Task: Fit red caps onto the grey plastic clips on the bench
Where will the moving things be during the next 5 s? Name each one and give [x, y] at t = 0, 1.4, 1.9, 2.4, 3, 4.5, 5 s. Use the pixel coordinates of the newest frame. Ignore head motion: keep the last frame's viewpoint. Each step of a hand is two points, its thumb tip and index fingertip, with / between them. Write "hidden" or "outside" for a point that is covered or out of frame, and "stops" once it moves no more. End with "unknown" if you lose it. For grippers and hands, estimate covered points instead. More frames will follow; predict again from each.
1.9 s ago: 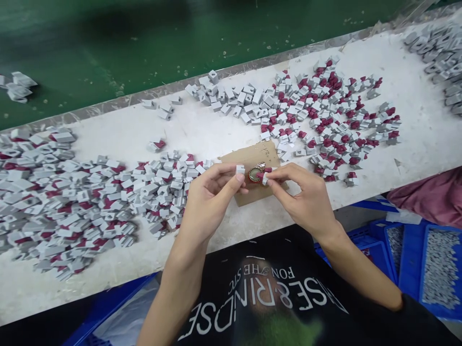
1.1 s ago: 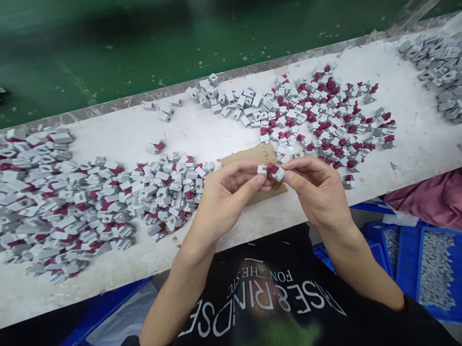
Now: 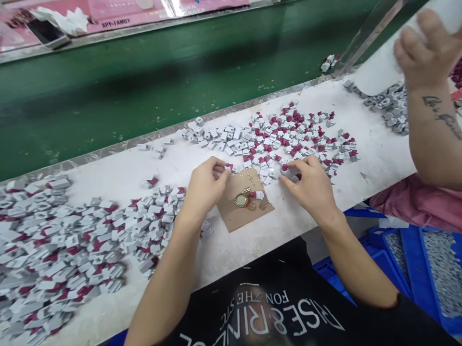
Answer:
grey plastic clip: hidden [245, 191] [220, 196] [223, 196] [246, 194] hidden hidden
grey clip with red cap: [286, 170] [265, 190] [252, 203] [253, 201] [263, 191] [226, 168] [226, 168]
grey clip with red cap: hidden hidden hidden hidden hidden [286, 169] [255, 197]
left hand: [231, 171]/[230, 171] [257, 194]/[254, 184] [229, 198]/[224, 194] [232, 198]/[228, 194] [257, 198]/[253, 192] [162, 158]/[158, 150] [180, 170]/[175, 165]
right hand: [284, 175]/[286, 171] [263, 192]/[264, 187] [251, 206]/[247, 202] [254, 204]/[250, 199] [263, 195]/[264, 187] [288, 175]/[286, 170] [260, 199]/[256, 199]

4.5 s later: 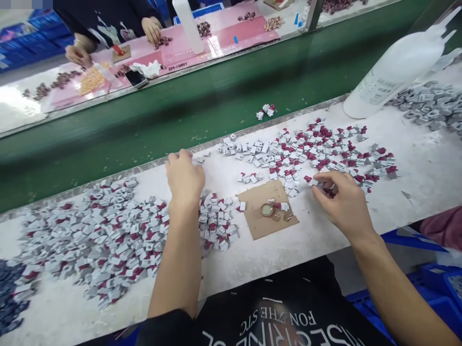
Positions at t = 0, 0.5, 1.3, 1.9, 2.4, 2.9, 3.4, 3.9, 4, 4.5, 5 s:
handful of grey and red clips: [266, 111] [266, 111] [234, 113] [204, 126] [230, 96] hidden hidden hidden hidden hidden hidden
grey clip with red cap: [312, 181] [281, 206] hidden hidden hidden hidden hidden hidden hidden hidden hidden
grey plastic clip: hidden hidden hidden hidden hidden hidden hidden hidden [268, 175] [247, 206] [253, 204]
grey clip with red cap: hidden hidden hidden hidden hidden hidden [369, 159] [336, 183] [317, 189] [276, 212] [280, 207]
left hand: [201, 166]/[199, 159] [215, 177]/[211, 172] [227, 180]/[227, 179] [229, 178]/[228, 179] [231, 177]/[228, 178] [223, 129]/[215, 125] [261, 136]/[253, 140] [303, 178]/[300, 176] [275, 178]/[274, 177] [251, 211]/[248, 204] [258, 208]/[257, 203]
right hand: [314, 186]/[311, 182] [286, 208]/[281, 207] [237, 109]/[227, 110] [207, 127]/[200, 127] [229, 94]/[224, 92] [340, 161]/[336, 152] [366, 168]/[361, 155] [337, 187]/[341, 182] [320, 194]/[320, 189] [281, 214]/[276, 213] [283, 207]/[283, 206]

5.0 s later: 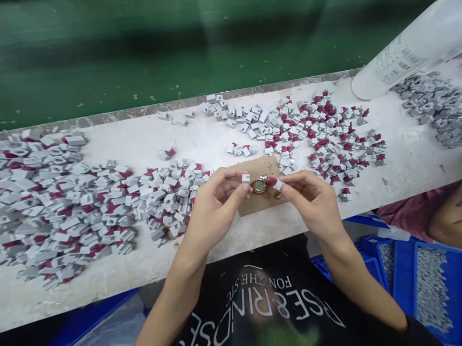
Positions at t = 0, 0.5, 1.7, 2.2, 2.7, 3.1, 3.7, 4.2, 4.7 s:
grey plastic clip: [245, 179] [267, 177] hidden hidden hidden hidden hidden hidden hidden
grey clip with red cap: [275, 184] [282, 178] [213, 144] hidden hidden hidden hidden hidden hidden
bunch of assembled clips: hidden hidden [253, 142] [262, 124] [268, 62] [272, 30] [256, 43] [244, 14] [244, 14]
grey clip with red cap: hidden hidden hidden hidden hidden hidden hidden [324, 155] [315, 160]
left hand: [251, 184]/[249, 178] [273, 182]/[273, 176] [215, 148]/[211, 142] [239, 156]/[237, 145] [276, 118]/[265, 125] [246, 63]/[241, 51] [238, 70]/[230, 50] [233, 121]/[237, 115] [261, 134]/[256, 123]
right hand: [279, 184]/[279, 183] [287, 180]/[286, 178] [248, 155]/[245, 150] [249, 151]/[239, 148] [258, 139]/[248, 121] [341, 153]/[335, 153] [335, 163]/[325, 159] [324, 159]/[320, 155] [315, 165]/[316, 158]

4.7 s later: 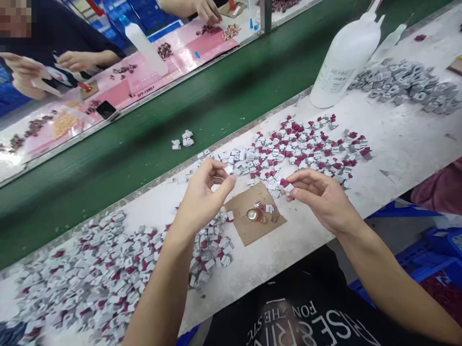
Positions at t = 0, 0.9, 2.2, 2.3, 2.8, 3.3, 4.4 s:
grey plastic clip: [229, 170] [234, 232] [240, 222] [245, 220] [249, 218] [250, 221] hidden
grey clip with red cap: [287, 185] [260, 216] [266, 212] [265, 212] [261, 215] [258, 221] [236, 189]
left hand: [234, 180]/[228, 173] [241, 235]/[235, 218] [248, 223]/[246, 215] [252, 221]/[250, 214] [258, 220]/[254, 212] [263, 227]/[256, 220] [232, 187]/[236, 188]
right hand: [286, 190]/[287, 183] [264, 219]/[256, 220] [265, 219]/[269, 210] [264, 217]/[269, 211] [260, 218]/[265, 214] [256, 226]/[259, 223] [287, 190]/[283, 184]

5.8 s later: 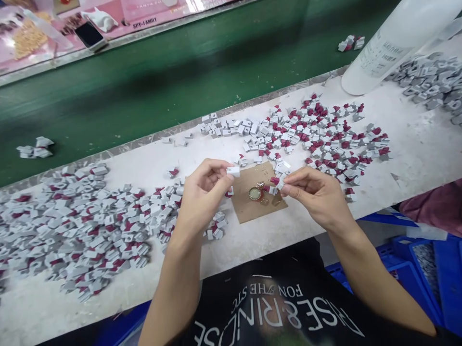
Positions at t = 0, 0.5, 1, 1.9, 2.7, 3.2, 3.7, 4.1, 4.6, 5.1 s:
grey plastic clip: [233, 171] [233, 189] [246, 187] [265, 191] hidden hidden hidden hidden hidden hidden
grey clip with red cap: [277, 182] [261, 195] [268, 187] [273, 194] hidden hidden hidden hidden hidden hidden
grey plastic clip: hidden hidden hidden hidden hidden [216, 141] [260, 170] [234, 171] [233, 180] [235, 177]
grey clip with red cap: hidden hidden hidden hidden [294, 150] [289, 174] [276, 178] [269, 186] [259, 195] [266, 185]
left hand: [232, 176]/[232, 170] [241, 192]/[238, 188] [253, 192]/[251, 185] [275, 198]/[274, 190] [213, 147]/[213, 139] [218, 148]/[217, 141] [276, 169]/[264, 171] [245, 175]/[239, 169] [241, 184]/[237, 180] [241, 182]/[241, 176]
right hand: [278, 188]/[285, 186] [267, 197]/[263, 201] [271, 190]/[276, 190] [272, 198]/[277, 194] [296, 157]/[291, 149] [285, 180]/[291, 174] [271, 185]/[278, 176] [272, 187]/[271, 185] [263, 197]/[261, 200] [269, 187]/[272, 186]

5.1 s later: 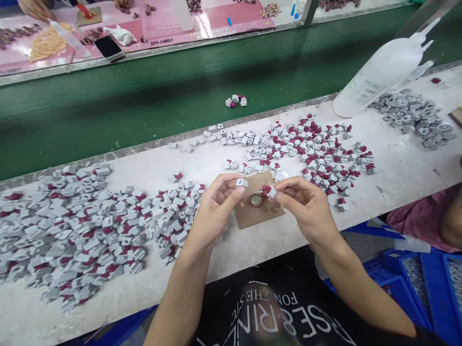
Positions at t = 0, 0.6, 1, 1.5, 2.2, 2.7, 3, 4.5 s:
grey plastic clip: [241, 183] [255, 185] [258, 187] [256, 197] hidden hidden hidden hidden
handful of grey and red clips: [236, 101] [236, 101] [236, 101] [236, 101] [236, 101] [185, 97] [157, 94] hidden
bunch of assembled clips: hidden hidden hidden hidden [233, 165] [233, 165] [233, 165] [213, 96]
left hand: [247, 187]/[246, 181] [267, 188]/[261, 179] [272, 191]/[267, 183] [269, 207]/[264, 196] [190, 132]/[174, 121] [182, 111]/[180, 106] [173, 103]/[175, 106] [220, 112]/[208, 106]
right hand: [272, 192]/[275, 192] [275, 186]/[276, 186] [274, 187]/[274, 186] [266, 200]/[266, 196] [248, 158]/[243, 154] [250, 155]/[247, 152] [244, 156]/[238, 153] [213, 106]/[219, 95]

